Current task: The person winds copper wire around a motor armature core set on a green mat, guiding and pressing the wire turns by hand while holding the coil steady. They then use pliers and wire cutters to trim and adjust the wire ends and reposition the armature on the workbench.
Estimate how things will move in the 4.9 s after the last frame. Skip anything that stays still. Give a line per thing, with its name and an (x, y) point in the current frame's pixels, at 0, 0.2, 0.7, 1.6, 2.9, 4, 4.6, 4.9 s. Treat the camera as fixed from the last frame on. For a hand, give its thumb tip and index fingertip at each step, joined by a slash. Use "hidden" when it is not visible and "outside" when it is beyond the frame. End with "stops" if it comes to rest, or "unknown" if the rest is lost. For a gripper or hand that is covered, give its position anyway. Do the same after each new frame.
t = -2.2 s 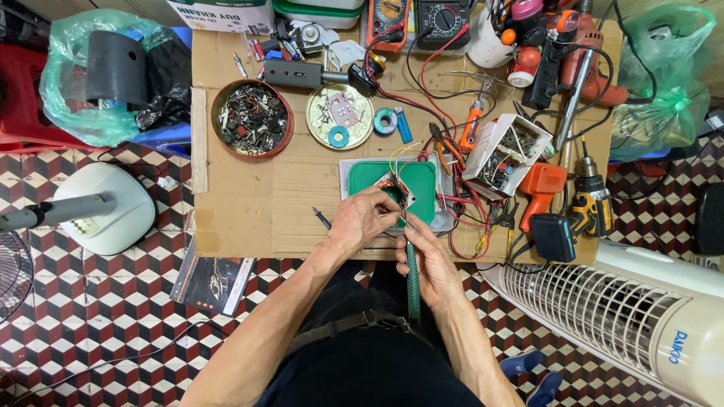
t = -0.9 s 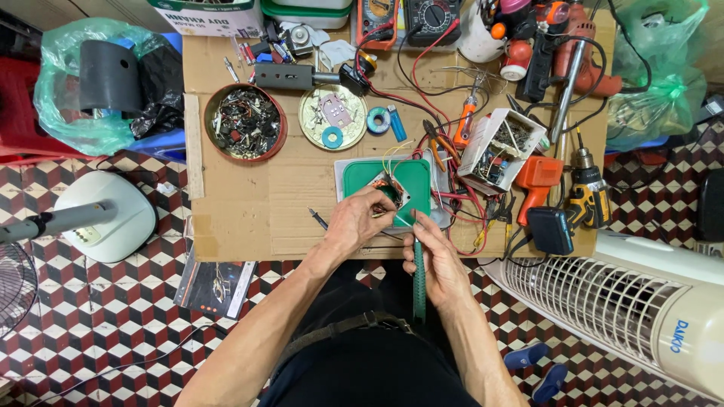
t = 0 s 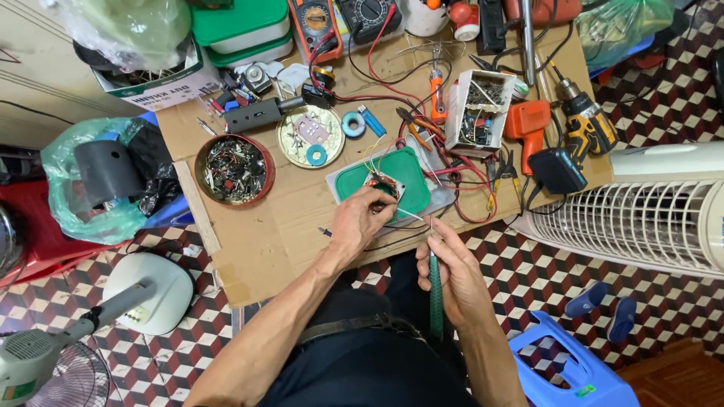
green-handled cutting tool: (436, 288) (412, 283) (399, 273) stops
right hand: (435, 240)/(425, 219) (411, 236)/(407, 219) (398, 228)/(397, 216) stops

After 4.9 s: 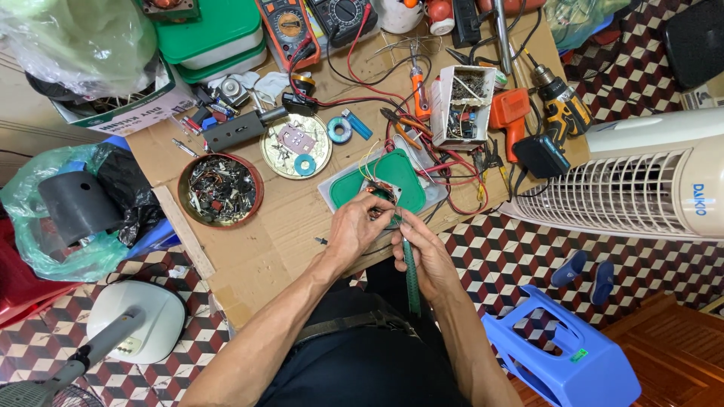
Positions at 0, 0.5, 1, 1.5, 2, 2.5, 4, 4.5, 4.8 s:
right hand: (404, 226)/(396, 210) (403, 227)/(395, 210) (401, 227)/(396, 209) (417, 224)/(410, 206) (406, 229)/(400, 211) stops

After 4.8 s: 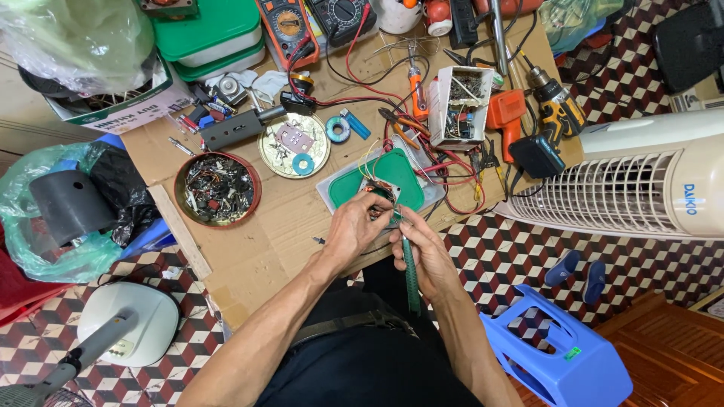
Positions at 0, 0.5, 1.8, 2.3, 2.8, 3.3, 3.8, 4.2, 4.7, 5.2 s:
green-handled cutting tool: (409, 266) (408, 266) (401, 275) (403, 274) (405, 272) (408, 272) (409, 273) (405, 271) (410, 269) (471, 223)
right hand: (404, 225)/(396, 208) (398, 229)/(396, 208) (396, 228)/(394, 210) (398, 227)/(396, 212) (403, 229)/(397, 212) (404, 228)/(401, 211) (403, 230)/(403, 211) (398, 226)/(397, 210) (405, 226)/(402, 210) (485, 183)/(473, 177)

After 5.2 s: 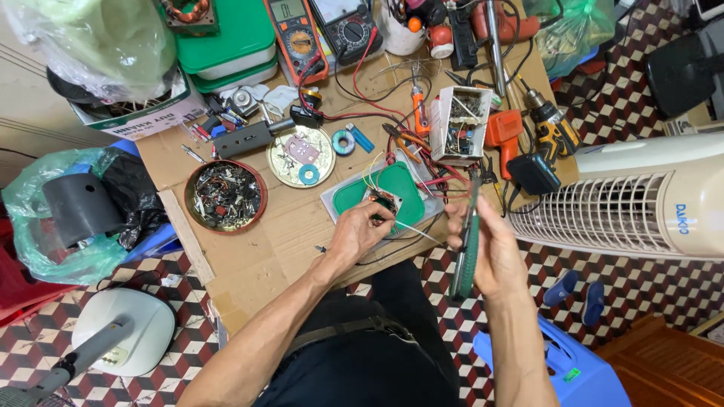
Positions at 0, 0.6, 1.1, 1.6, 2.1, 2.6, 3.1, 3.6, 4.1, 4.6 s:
green-handled cutting tool: (468, 237) (421, 171) (383, 137) (371, 140) (359, 143) stops
copper-wound motor core with white leads: (381, 207) (364, 197) (342, 206) (342, 206) (342, 206) (342, 206) (342, 206) (342, 206) (342, 206) hidden
pale green motor cover in plastic wrap: (111, 45) (111, 45) (111, 45) outside outside outside (186, 264) (210, 285) (206, 269) (200, 266)
left hand: (392, 225)/(390, 220) (371, 216)/(365, 205) (276, 226)/(275, 218) (83, 62)/outside (44, 13)/outside outside (204, 267)/(125, 313) (243, 279)/(165, 322) (220, 282)/(173, 296) (109, 137)/(99, 133)
right hand: (482, 199)/(471, 193) (408, 162)/(408, 148) (382, 137)/(383, 122) (193, 110)/(187, 57) (238, 117)/(241, 88) (201, 139)/(202, 134) (202, 203)/(207, 220) (233, 241)/(240, 245) (228, 233)/(236, 234) (219, 177)/(226, 179)

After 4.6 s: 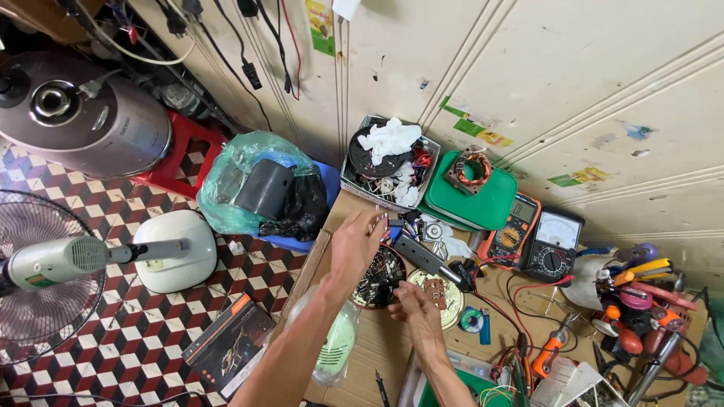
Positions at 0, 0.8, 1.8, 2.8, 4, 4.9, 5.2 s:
thin wire in pale sleeving: hidden (405, 193) (393, 210) (444, 194) (549, 375) outside outside
left hand: (383, 222)/(380, 212) (404, 194)/(402, 191) (395, 204)/(395, 203) (373, 172)/(376, 158) (526, 374)/(526, 358) outside outside
right hand: (402, 291)/(397, 286) (419, 265)/(410, 260) (415, 185)/(412, 180) (468, 192)/(461, 194) (590, 400)/(566, 381) outside outside

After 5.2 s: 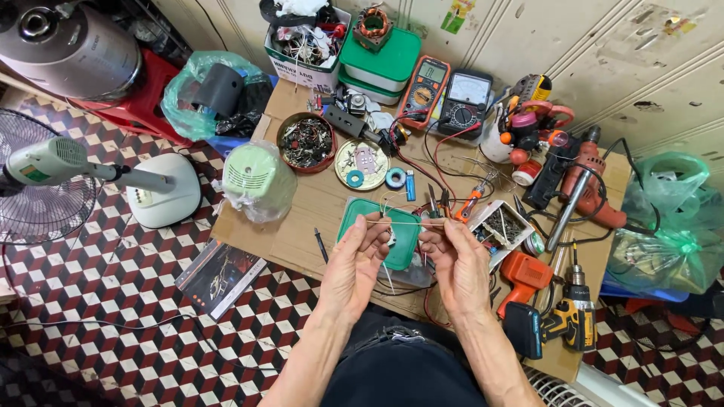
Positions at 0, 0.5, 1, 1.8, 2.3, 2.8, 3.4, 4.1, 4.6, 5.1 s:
thin wire in pale sleeving: (402, 223) (401, 238) (428, 276) (433, 316) (430, 309) (433, 304) (445, 297) (409, 253) (392, 276) (460, 286)
left hand: (357, 221)/(374, 217) (374, 227)/(378, 214) (417, 271)/(418, 268) (399, 259)/(408, 248) (426, 264)/(432, 259) (426, 254)/(431, 252) (388, 236)/(407, 241) (370, 213)/(374, 210) (356, 250)/(341, 224) (399, 252)/(398, 247)
right hand: (451, 224)/(436, 222) (437, 242)/(432, 239) (441, 280)/(450, 255) (450, 274)/(440, 276) (442, 274)/(436, 273) (439, 271)/(433, 264) (455, 265)/(446, 267) (437, 277)/(430, 283) (410, 284)/(411, 295) (456, 219)/(448, 230)

